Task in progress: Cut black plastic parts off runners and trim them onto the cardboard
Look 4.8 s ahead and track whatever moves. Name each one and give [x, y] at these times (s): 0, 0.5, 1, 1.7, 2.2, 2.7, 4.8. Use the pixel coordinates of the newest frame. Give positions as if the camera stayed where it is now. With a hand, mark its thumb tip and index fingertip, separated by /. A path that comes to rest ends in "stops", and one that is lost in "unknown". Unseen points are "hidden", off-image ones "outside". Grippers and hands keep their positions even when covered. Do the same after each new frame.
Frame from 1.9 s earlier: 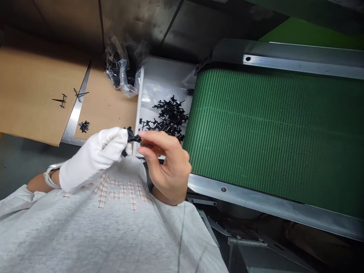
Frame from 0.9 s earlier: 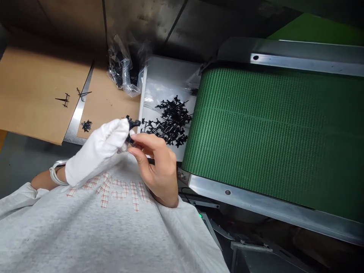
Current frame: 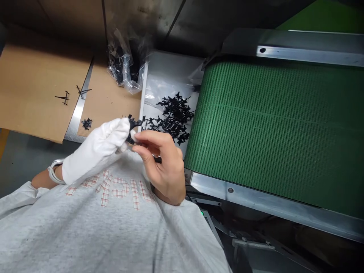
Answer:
metal utility knife: [152, 156] [152, 157] [153, 157] [150, 149] [150, 141] [148, 134] [139, 156]
left hand: [132, 123]/[125, 139] [132, 123]/[123, 141] [134, 123]/[123, 142] [131, 118]/[132, 138] [131, 120]/[126, 141] [91, 129]/[87, 128] [116, 124]/[122, 121]
right hand: [132, 147]/[130, 138] [132, 149]/[126, 140] [132, 150]/[128, 140] [137, 149]/[140, 137] [141, 143]/[138, 134] [147, 137]/[146, 132] [158, 124]/[155, 129]

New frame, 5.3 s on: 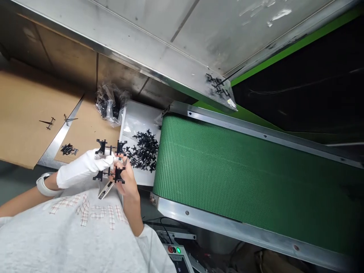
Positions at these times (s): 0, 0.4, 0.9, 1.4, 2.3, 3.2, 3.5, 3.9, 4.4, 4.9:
metal utility knife: [107, 187] [112, 186] [128, 168] [129, 171] [133, 178] [131, 178] [123, 181] [123, 180] [123, 178] [127, 168]
black plastic runner: [110, 160] [101, 161] [100, 174] [100, 175] [98, 182] [96, 177] [98, 171] [99, 170] [100, 168] [99, 171]
left hand: [120, 159]/[114, 161] [110, 158]/[104, 164] [106, 177]/[101, 184] [104, 181]/[100, 190] [101, 192]/[88, 199] [101, 178]/[92, 187] [104, 171]/[100, 182] [106, 171]/[96, 181] [107, 172]/[93, 177] [105, 174]/[99, 184]
right hand: [114, 161]/[115, 159] [124, 165]/[115, 166] [124, 173]/[123, 158] [125, 177]/[124, 162] [125, 183]/[121, 173] [126, 182]/[128, 166] [118, 189]/[119, 174] [118, 187]/[116, 172] [118, 185]/[118, 172] [123, 175]/[124, 164]

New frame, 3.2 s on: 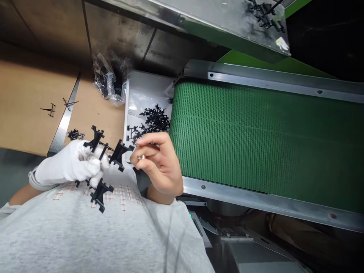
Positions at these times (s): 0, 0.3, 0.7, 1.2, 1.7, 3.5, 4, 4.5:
metal utility knife: [139, 159] [130, 163] [130, 162] [130, 159] [133, 148] [122, 169] [135, 151] [118, 155]
black plastic runner: [101, 161] [101, 154] [102, 153] [102, 151] [102, 155] [97, 138] [96, 134] [113, 130]
left hand: [104, 162]/[99, 171] [106, 154]/[108, 166] [108, 154]/[102, 165] [108, 154]/[99, 162] [107, 157]/[106, 167] [103, 129]/[104, 136] [99, 124]/[106, 131] [103, 156]/[109, 135]
right hand: [134, 164]/[134, 146] [125, 172]/[124, 156] [125, 170]/[120, 154] [125, 168]/[122, 153] [129, 156]/[129, 144] [117, 179]/[111, 166] [114, 152]/[118, 133] [115, 139]/[114, 143]

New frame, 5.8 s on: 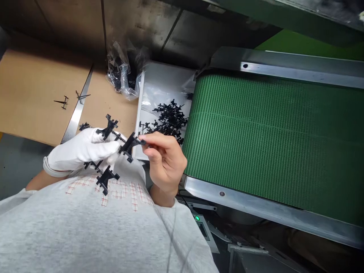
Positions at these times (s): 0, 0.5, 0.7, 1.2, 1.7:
left hand: [122, 141]/[109, 164] [121, 139]/[110, 165] [120, 143]/[108, 168] [122, 143]/[109, 169] [121, 147]/[103, 170]

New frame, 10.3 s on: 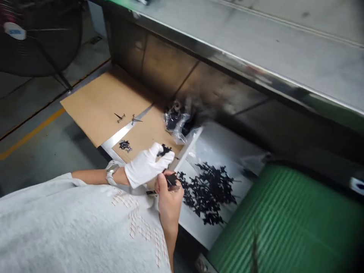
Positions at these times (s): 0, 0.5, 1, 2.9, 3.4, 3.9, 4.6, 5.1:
metal utility knife: [152, 193] [143, 190] hidden [150, 143] [198, 173] [190, 192] [186, 201] [187, 200]
black plastic runner: hidden [167, 165] [163, 154] [145, 140] [141, 133] stops
bunch of black plastic parts: [165, 151] hidden hidden [139, 127] [148, 146] [168, 189] [167, 197] [172, 197]
right hand: [159, 170]/[158, 178] [158, 170]/[157, 182] [153, 155]/[152, 161] [145, 138]/[148, 136] [189, 179]/[209, 141] [183, 194]/[196, 170] [177, 202]/[200, 183] [181, 201]/[200, 181]

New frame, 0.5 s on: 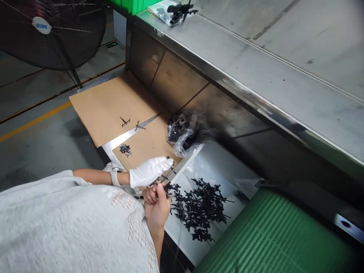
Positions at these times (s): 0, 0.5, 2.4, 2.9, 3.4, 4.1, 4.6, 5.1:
metal utility knife: [140, 197] hidden [151, 151] [202, 190] [194, 207] [190, 215] [190, 214] [194, 216]
black plastic runner: [167, 176] [162, 164] [147, 147] [146, 140] stops
bunch of black plastic parts: hidden hidden [146, 135] [154, 155] [172, 200] [170, 208] [177, 209] [179, 209]
right hand: [158, 179]/[155, 191] [153, 164]/[150, 169] [146, 145]/[150, 144] [192, 194]/[217, 163] [185, 208]/[204, 188] [179, 214]/[208, 200] [182, 214]/[207, 198] [181, 215]/[213, 201]

